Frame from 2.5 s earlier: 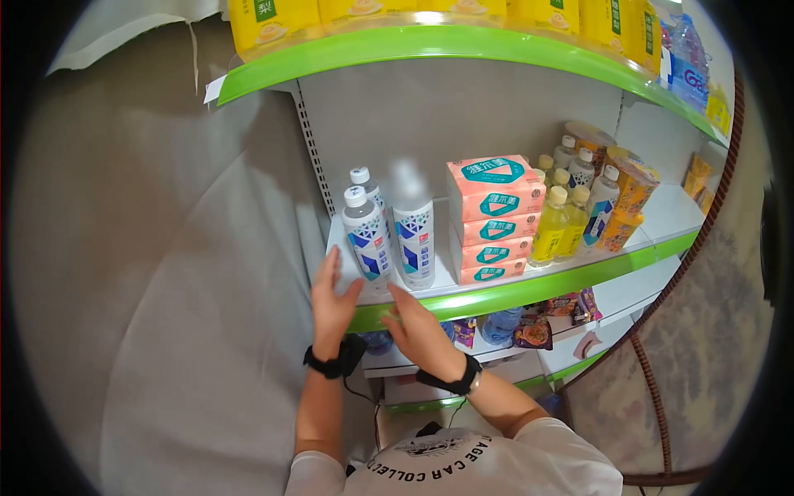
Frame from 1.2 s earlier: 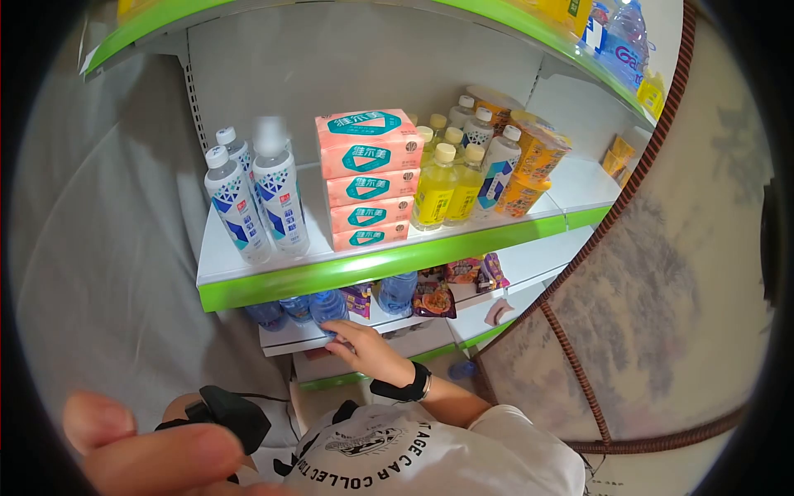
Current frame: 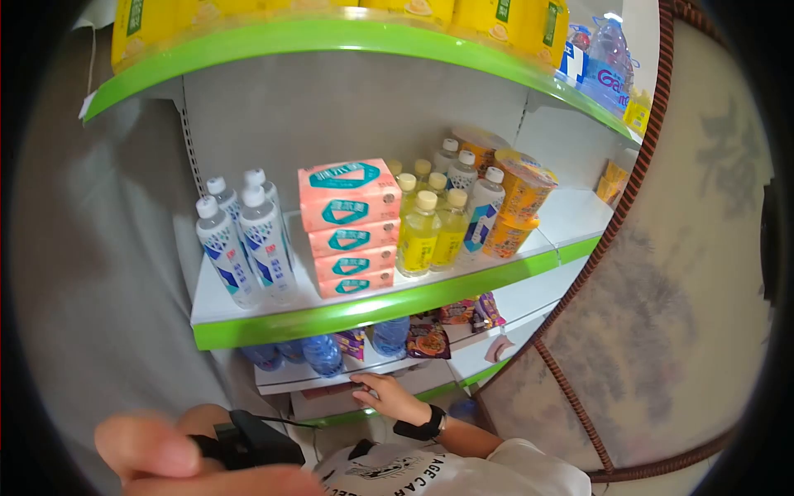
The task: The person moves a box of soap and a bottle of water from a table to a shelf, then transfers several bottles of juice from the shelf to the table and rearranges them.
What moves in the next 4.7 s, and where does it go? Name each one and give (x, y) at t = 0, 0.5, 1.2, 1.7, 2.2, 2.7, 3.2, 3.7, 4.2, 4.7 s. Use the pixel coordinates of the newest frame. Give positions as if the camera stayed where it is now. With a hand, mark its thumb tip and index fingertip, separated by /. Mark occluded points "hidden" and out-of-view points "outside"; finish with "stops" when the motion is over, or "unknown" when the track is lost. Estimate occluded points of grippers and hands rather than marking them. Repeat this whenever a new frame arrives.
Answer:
large yellow juice bottle: (143, 27) (143, 27) (143, 27) (143, 27) outside outside hidden (99, 237) (396, 373) (442, 444)
left hand: outside (77, 330)/(52, 296) (108, 168)/(112, 148) (96, 43)/(93, 29) (113, 37)/(120, 31) (120, 30)/(132, 32) unknown
right hand: (356, 395)/(353, 377) (332, 315)/(316, 286) outside (177, 71)/(177, 7) (126, 54)/(145, 15) (122, 43)/outside unknown

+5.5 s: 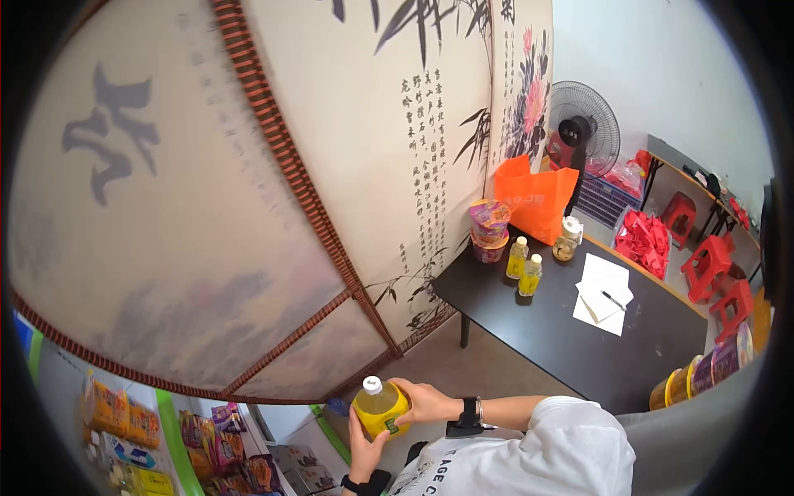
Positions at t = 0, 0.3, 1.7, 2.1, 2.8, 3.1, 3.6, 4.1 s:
large yellow juice bottle: (381, 409) (425, 335) hidden hidden hidden hidden hidden hidden
left hand: (389, 433)/(355, 407) (422, 361)/(402, 329) (372, 394)/(357, 392) (326, 492)/(313, 488) unknown
right hand: (398, 422)/(389, 383) (437, 347)/(439, 313) (406, 360)/(397, 353) (298, 484)/(283, 479) unknown

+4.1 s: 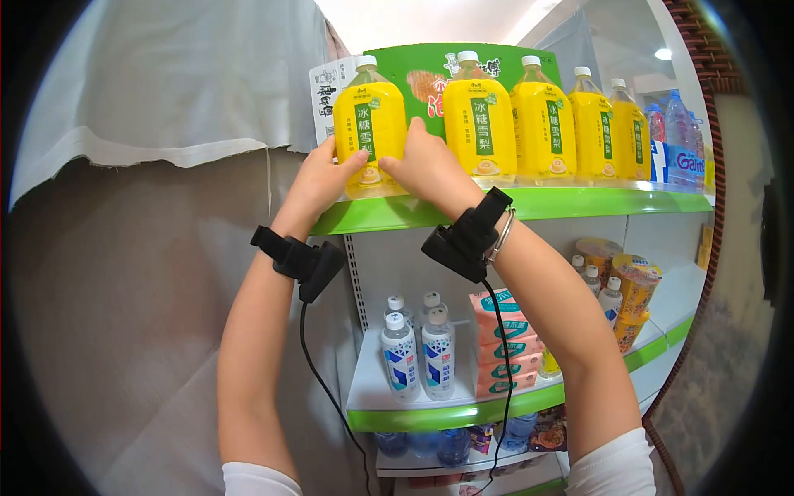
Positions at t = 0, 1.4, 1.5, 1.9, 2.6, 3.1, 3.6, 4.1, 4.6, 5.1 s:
large yellow juice bottle: (370, 130) (448, 434) (486, 452) outside hidden hidden hidden hidden hidden hidden
left hand: (363, 156)/(358, 142) (433, 455)/(419, 401) (456, 471)/(449, 427) outside unknown
right hand: (388, 162)/(413, 137) (455, 469)/(524, 408) (476, 487)/(536, 438) outside unknown

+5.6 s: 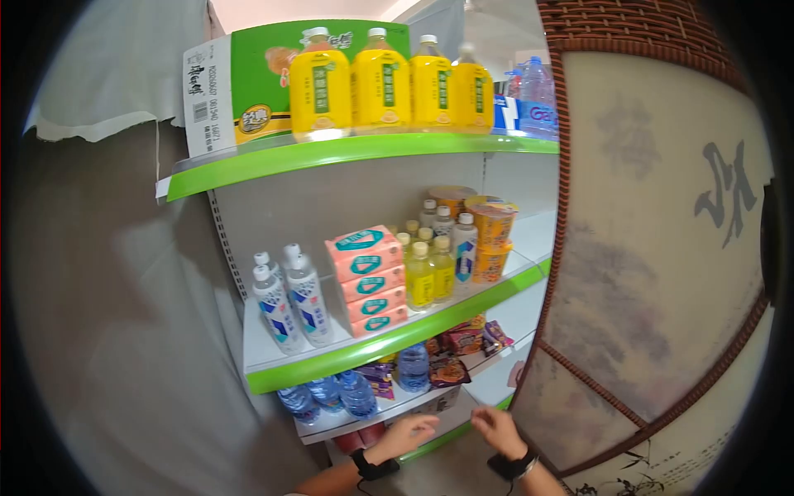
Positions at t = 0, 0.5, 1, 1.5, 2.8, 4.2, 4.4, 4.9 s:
large yellow juice bottle: (320, 89) (320, 89) (319, 87) (288, 94) (388, 335) outside hidden hidden
left hand: (432, 434)/(437, 421) (256, 250)/(254, 217) (305, 101)/(290, 90) (277, 103)/(263, 97) (367, 383)/(343, 321) outside outside outside
right hand: (474, 422)/(476, 415) (378, 201)/(379, 174) (332, 120)/(345, 91) (305, 110)/(326, 80) (386, 382)/(429, 302) unknown

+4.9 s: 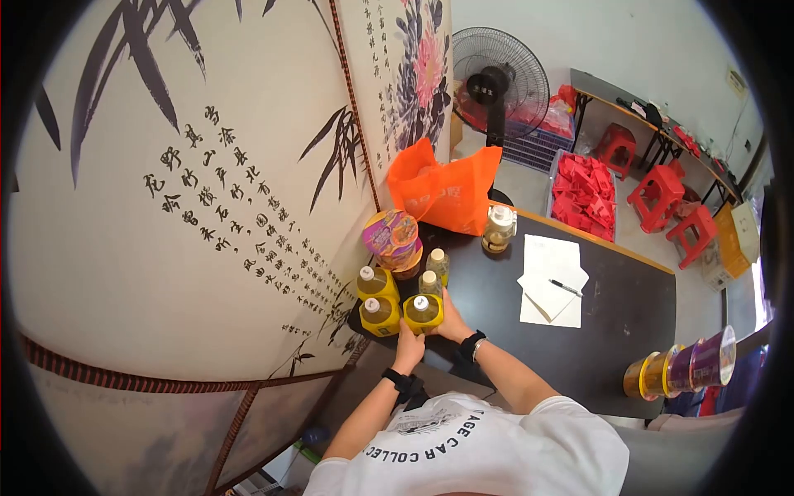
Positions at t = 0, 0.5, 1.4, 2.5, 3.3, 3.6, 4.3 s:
left hand: (419, 335)/(400, 314) (421, 344)/(409, 329) outside unknown
right hand: (425, 330)/(441, 285) (423, 319)/(441, 282) outside unknown

